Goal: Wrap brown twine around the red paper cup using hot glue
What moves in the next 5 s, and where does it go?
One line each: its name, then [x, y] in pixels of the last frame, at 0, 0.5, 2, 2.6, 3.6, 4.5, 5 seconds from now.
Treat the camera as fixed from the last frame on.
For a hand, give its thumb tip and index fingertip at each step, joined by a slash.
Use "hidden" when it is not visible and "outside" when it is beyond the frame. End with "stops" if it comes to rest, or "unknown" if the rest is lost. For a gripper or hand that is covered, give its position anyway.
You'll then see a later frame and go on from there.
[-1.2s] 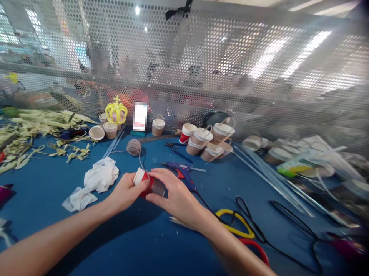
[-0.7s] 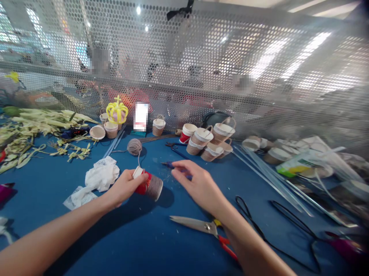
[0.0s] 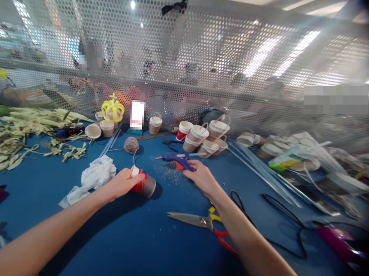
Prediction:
blue hot glue gun: [179, 159] [178, 184] [170, 194] [171, 196] [173, 193] [169, 200] [176, 187]
right hand: [184, 170]/[184, 163] [171, 193]/[173, 197] [170, 199]/[171, 204] [170, 201]/[172, 206] [171, 197]/[171, 202] [169, 204]/[172, 211] [172, 192]/[175, 201]

